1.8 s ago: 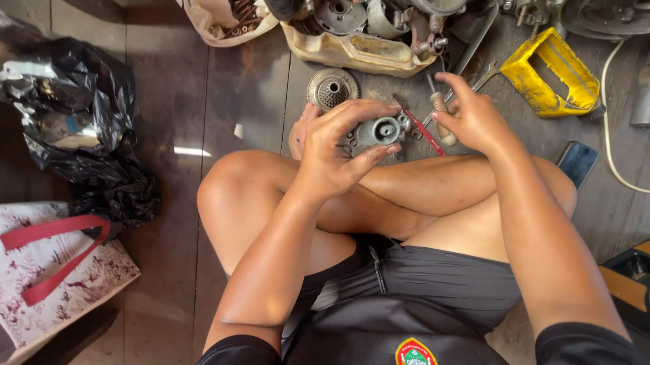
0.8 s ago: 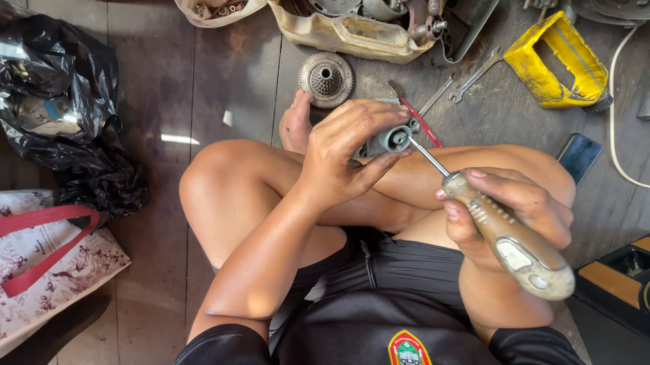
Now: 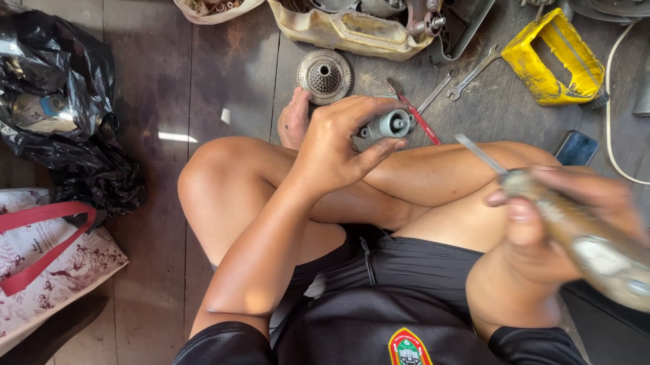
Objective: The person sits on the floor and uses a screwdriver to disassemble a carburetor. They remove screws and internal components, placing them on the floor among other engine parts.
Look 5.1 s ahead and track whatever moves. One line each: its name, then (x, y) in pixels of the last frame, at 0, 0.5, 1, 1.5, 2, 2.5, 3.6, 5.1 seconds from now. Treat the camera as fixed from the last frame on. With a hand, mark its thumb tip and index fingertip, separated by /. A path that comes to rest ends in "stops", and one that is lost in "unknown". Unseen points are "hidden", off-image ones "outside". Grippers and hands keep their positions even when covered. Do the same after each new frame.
grey metal carburetor body: (390, 125) (391, 141) (391, 153) (384, 148) (390, 146) (391, 143) (398, 147) (399, 165)
screwdriver with brown and cream handle: (564, 218) (485, 183) (476, 165) (450, 145) (452, 163) (460, 168) (465, 171) (486, 237)
left hand: (399, 147)/(396, 106) (397, 160)/(405, 123) (394, 169)/(402, 138) (383, 167)/(392, 141) (395, 165)/(405, 140) (398, 160)/(407, 136) (401, 159)/(411, 133) (411, 190)/(417, 156)
right hand: (519, 196)/(552, 173) (432, 169)/(458, 149) (430, 167)/(438, 145) (414, 156)/(416, 135) (418, 163)/(423, 146) (425, 169)/(430, 151) (421, 171)/(424, 155) (444, 217)/(468, 196)

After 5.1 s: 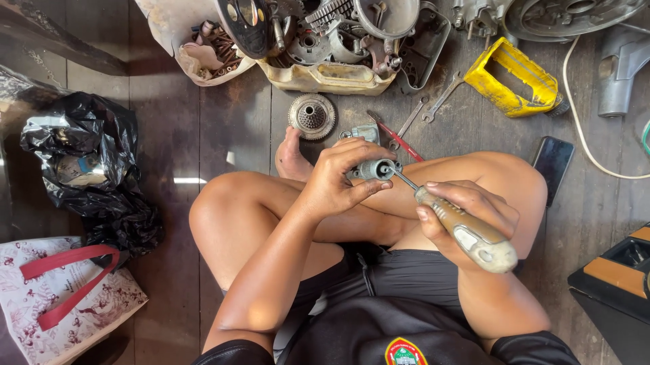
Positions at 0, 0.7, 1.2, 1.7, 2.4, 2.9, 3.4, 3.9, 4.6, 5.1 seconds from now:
grey metal carburetor body: (376, 169) (379, 179) (379, 182) (368, 161) (374, 170) (370, 173) (373, 174) (374, 175) (378, 178) (379, 183)
screwdriver with brown and cream handle: (454, 220) (557, 233) (458, 240) (538, 234) (453, 189) (488, 171) (466, 180) (450, 180) (460, 180) (513, 204)
left hand: (389, 190)/(390, 160) (382, 201)/(393, 172) (385, 202)/(396, 174) (385, 181)/(381, 153) (382, 189)/(385, 161) (376, 190)/(379, 164) (378, 193)/(383, 166) (387, 193)/(386, 166) (390, 196)/(387, 167) (388, 206)/(394, 176)
right hand: (418, 208)/(432, 186) (517, 230)/(537, 197) (419, 220)/(434, 202) (489, 206)/(511, 194) (419, 184)/(428, 169) (456, 166)/(462, 150) (434, 181)/(438, 166) (419, 180)/(427, 163) (421, 181)/(426, 164) (492, 200)/(504, 183)

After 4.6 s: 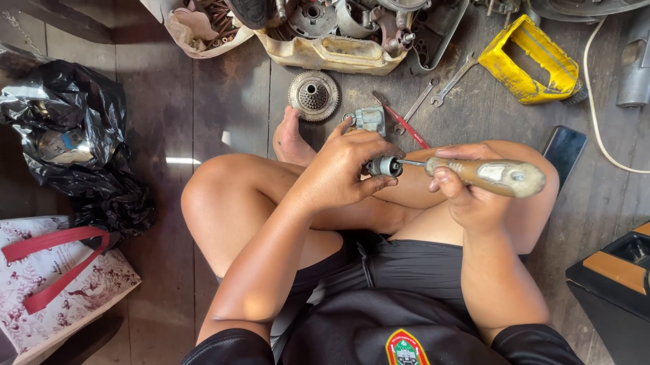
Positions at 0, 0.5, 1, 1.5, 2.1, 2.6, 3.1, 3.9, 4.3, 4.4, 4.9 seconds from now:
grey metal carburetor body: (385, 166) (388, 173) (390, 168) (390, 161) (382, 166) (383, 167) (386, 166) (401, 168) (382, 149) (388, 155) (441, 270)
screwdriver with brown and cream handle: (473, 172) (531, 202) (474, 218) (446, 201) (459, 181) (453, 183) (520, 222) (445, 227) (511, 173) (497, 151) (490, 138)
left hand: (397, 186)/(396, 155) (396, 198)/(405, 167) (398, 193)/(407, 161) (399, 183)/(401, 151) (392, 186)/(396, 156) (393, 186)/(396, 156) (393, 192)/(402, 160) (402, 175)/(412, 154) (398, 165)/(395, 136) (403, 170)/(401, 141) (406, 281)/(436, 266)
right hand: (431, 171)/(438, 153) (509, 197)/(522, 178) (433, 199)/(452, 180) (412, 190)/(411, 171) (413, 186)/(415, 168) (409, 189)/(415, 169) (478, 213)/(492, 188) (409, 202)/(424, 181) (486, 158)/(501, 143) (473, 137)/(484, 126) (471, 126)/(476, 117)

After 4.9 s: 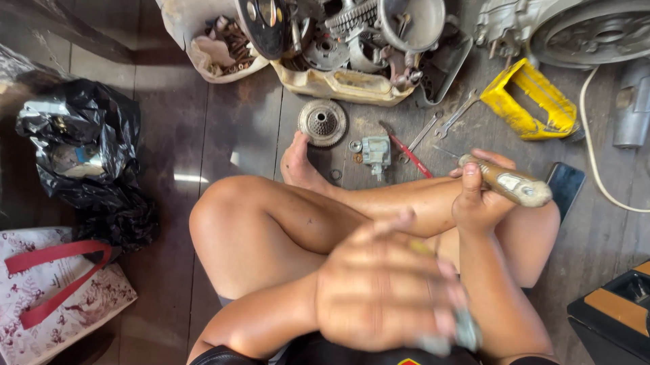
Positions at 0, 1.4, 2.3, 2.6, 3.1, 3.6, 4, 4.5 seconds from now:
grey metal carburetor body: (457, 331) (397, 189) (420, 210) (391, 181) (402, 193) (409, 196) (416, 205) (419, 198)
screwdriver with brown and cream handle: (495, 175) (483, 281) (487, 300) (586, 349) (551, 313) (544, 310) (534, 296) (483, 262)
left hand: (421, 339)/(451, 324) (415, 206)/(407, 174) (429, 225)/(430, 192) (409, 202)/(401, 165) (417, 216)/(410, 176) (422, 222)/(414, 181) (429, 227)/(423, 192) (423, 214)/(422, 182)
right hand: (476, 162)/(481, 153) (445, 257)/(474, 239) (446, 274)/(472, 256) outside/(605, 332) (531, 322)/(554, 280) (526, 322)/(547, 279) (505, 299)/(537, 266) (456, 242)/(467, 231)

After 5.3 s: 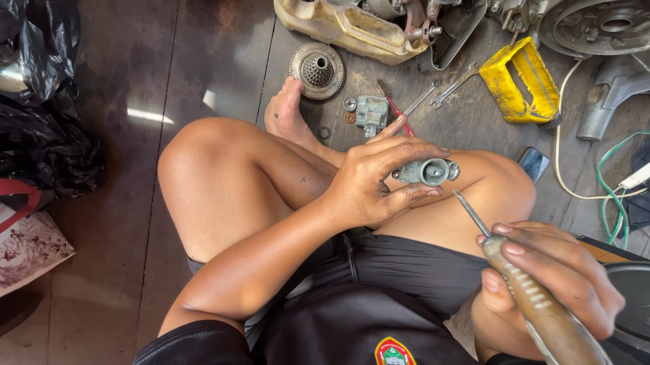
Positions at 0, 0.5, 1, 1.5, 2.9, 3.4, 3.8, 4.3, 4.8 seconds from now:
grey metal carburetor body: (427, 171) (434, 181) (429, 184) (432, 186) (412, 169) (417, 170) (416, 170) (411, 169) (416, 166)
screwdriver with brown and cream handle: (526, 289) (499, 264) (506, 308) (477, 278) (498, 212) (501, 189) (496, 184) (498, 192) (563, 235)
left hand: (436, 196)/(441, 158) (436, 197)/(449, 164) (435, 217)/(448, 178) (431, 207)/(447, 176) (420, 193)/(430, 163) (414, 190)/(429, 159) (416, 189)/(426, 160) (420, 189)/(427, 161) (420, 191)/(431, 159)
right hand: (484, 265)/(515, 247) (458, 236)/(480, 214) (469, 285)/(503, 266) (435, 246)/(459, 226) (455, 207)/(463, 184) (452, 187)/(465, 168) (452, 187)/(465, 166) (450, 195)/(462, 175) (515, 215)/(542, 197)

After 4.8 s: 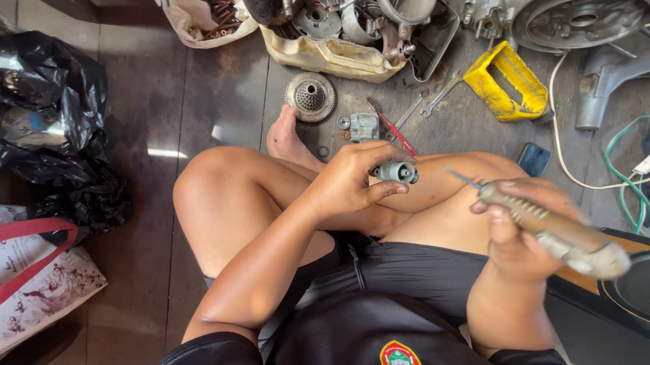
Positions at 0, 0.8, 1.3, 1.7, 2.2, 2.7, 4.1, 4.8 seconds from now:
grey metal carburetor body: (396, 172) (398, 174) (405, 185) (402, 184) (400, 184) (400, 190) (395, 200) (401, 192)
screwdriver with brown and cream handle: (536, 220) (592, 215) (483, 224) (511, 232) (480, 243) (491, 249) (493, 258) (479, 272)
left hand: (404, 195)/(408, 165) (408, 195)/(410, 165) (405, 203)/(419, 174) (405, 204)/(415, 174) (406, 205)/(417, 175) (406, 215)/(411, 176) (404, 225)/(408, 202) (412, 218)/(410, 184)
right hand: (490, 206)/(512, 187) (547, 202)/(578, 189) (443, 212)/(462, 193) (465, 219)/(483, 199) (447, 232)/(453, 215) (459, 246)/(458, 227) (456, 251)/(458, 232) (443, 243)/(471, 234)

